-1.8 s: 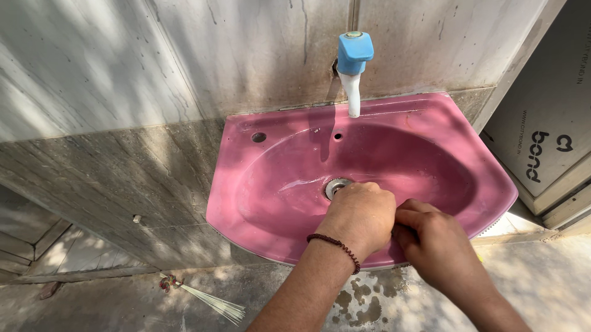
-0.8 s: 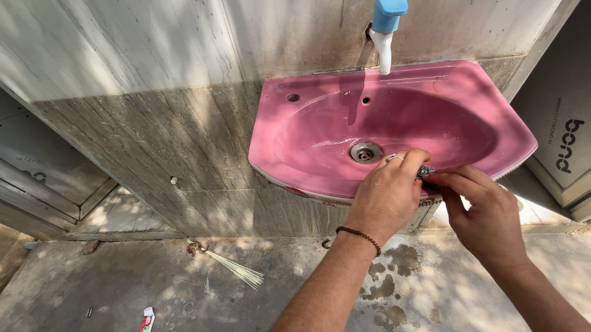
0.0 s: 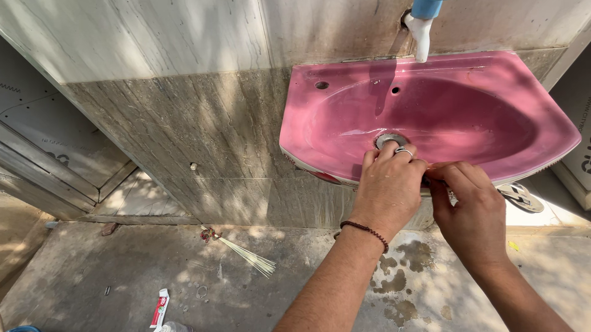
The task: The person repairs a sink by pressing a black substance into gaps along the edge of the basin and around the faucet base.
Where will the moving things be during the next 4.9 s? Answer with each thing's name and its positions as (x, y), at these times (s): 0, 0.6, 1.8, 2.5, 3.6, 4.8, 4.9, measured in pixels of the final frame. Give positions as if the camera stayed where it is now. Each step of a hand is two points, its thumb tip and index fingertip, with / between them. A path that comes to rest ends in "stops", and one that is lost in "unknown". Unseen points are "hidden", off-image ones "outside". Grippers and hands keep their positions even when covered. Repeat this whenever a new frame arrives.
small dark speckled wad: (426, 183) (430, 182) (385, 170) (374, 166) (330, 97) (339, 91) (338, 91)
left hand: (413, 176)/(420, 169) (415, 171)/(422, 169) (368, 163)/(371, 164) (354, 156)/(356, 159) (317, 97)/(317, 99) (327, 84)/(327, 86) (326, 91)/(326, 89)
right hand: (433, 179)/(432, 174) (434, 177)/(432, 172) (387, 166)/(384, 163) (379, 165)/(366, 156) (323, 93)/(325, 90) (333, 87)/(333, 82) (335, 88)/(329, 81)

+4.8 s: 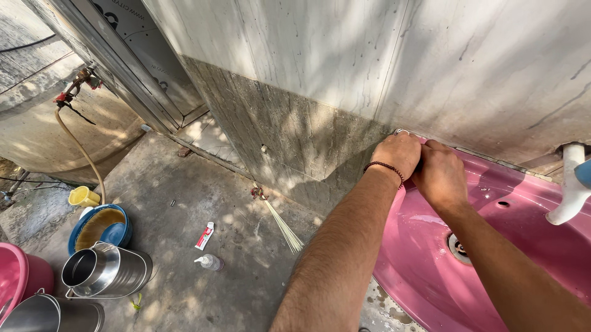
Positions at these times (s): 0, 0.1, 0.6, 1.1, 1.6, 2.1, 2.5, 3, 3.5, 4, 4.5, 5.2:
small dark speckled wad: (419, 166) (418, 166) (413, 139) (456, 160) (426, 157) (433, 171) (450, 174) (451, 176) (457, 181) hidden hidden hidden
left hand: (409, 149)/(408, 147) (405, 157)/(406, 151) (405, 142)/(400, 129) (448, 145)/(449, 142) (414, 146)/(416, 145) (423, 161)/(425, 158) (437, 171)/(442, 165) (440, 173)/(445, 165) (447, 171)/(449, 169) (445, 166)/(447, 167) (442, 171)/(444, 170) (454, 162)/(454, 163)
right hand: (415, 164)/(417, 158) (417, 168)/(414, 158) (422, 150)/(414, 138) (453, 160)/(456, 157) (430, 161)/(428, 155) (434, 175)/(434, 170) (453, 178)/(451, 171) (453, 180)/(453, 176) (454, 182)/(455, 179) (447, 180)/(454, 177) (448, 182)/(451, 178) (467, 172)/(471, 164)

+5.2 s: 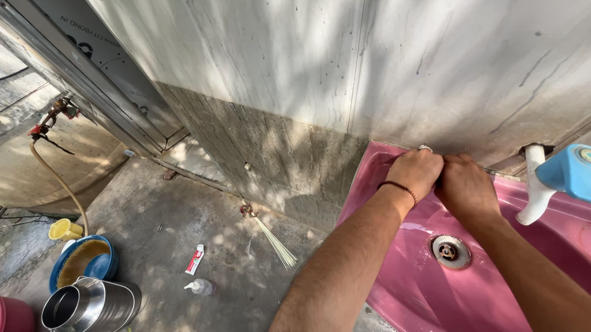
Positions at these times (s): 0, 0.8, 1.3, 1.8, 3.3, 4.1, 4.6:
small dark speckled wad: hidden hidden hidden (517, 157) outside outside outside
left hand: (428, 171)/(429, 172) (461, 178)/(465, 170) (479, 195)/(483, 191) (504, 154)/(516, 142) outside (583, 188)/outside (575, 158)/(585, 157)
right hand: (442, 180)/(445, 172) (453, 209)/(466, 180) (481, 218)/(490, 203) (523, 167)/(533, 146) outside outside outside

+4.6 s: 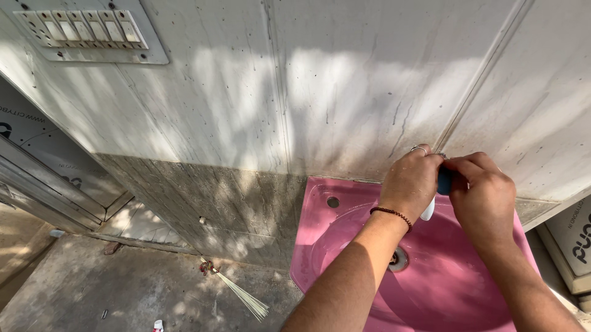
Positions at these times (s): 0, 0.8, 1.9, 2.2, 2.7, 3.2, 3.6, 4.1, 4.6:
small dark speckled wad: (443, 159) (433, 210) (436, 205) (433, 202) (439, 212) (437, 216) (444, 206) (442, 208) (437, 211)
left hand: (434, 168)/(440, 166) (433, 224)/(434, 221) (427, 204)/(431, 200) (426, 203)/(428, 199) (432, 197)/(423, 186) (428, 200)/(420, 197) (436, 200)/(428, 206) (437, 200)/(429, 203) (440, 205)/(428, 206)
right hand: (457, 172)/(446, 160) (447, 228)/(444, 215) (437, 216)/(444, 209) (435, 211)/(440, 206) (443, 210)/(440, 202) (438, 218)/(444, 205) (441, 213)/(455, 193) (442, 214)/(443, 199) (436, 219)/(442, 211)

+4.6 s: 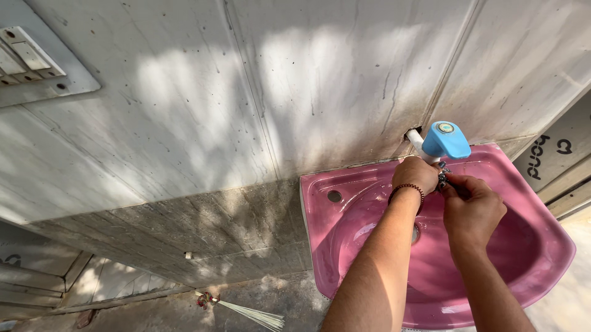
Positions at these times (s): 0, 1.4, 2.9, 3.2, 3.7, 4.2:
left hand: (441, 170)/(427, 174) (441, 168)/(427, 171) (442, 168)/(432, 177) (444, 171)/(433, 174) (442, 169)/(436, 180) (443, 169)/(438, 180)

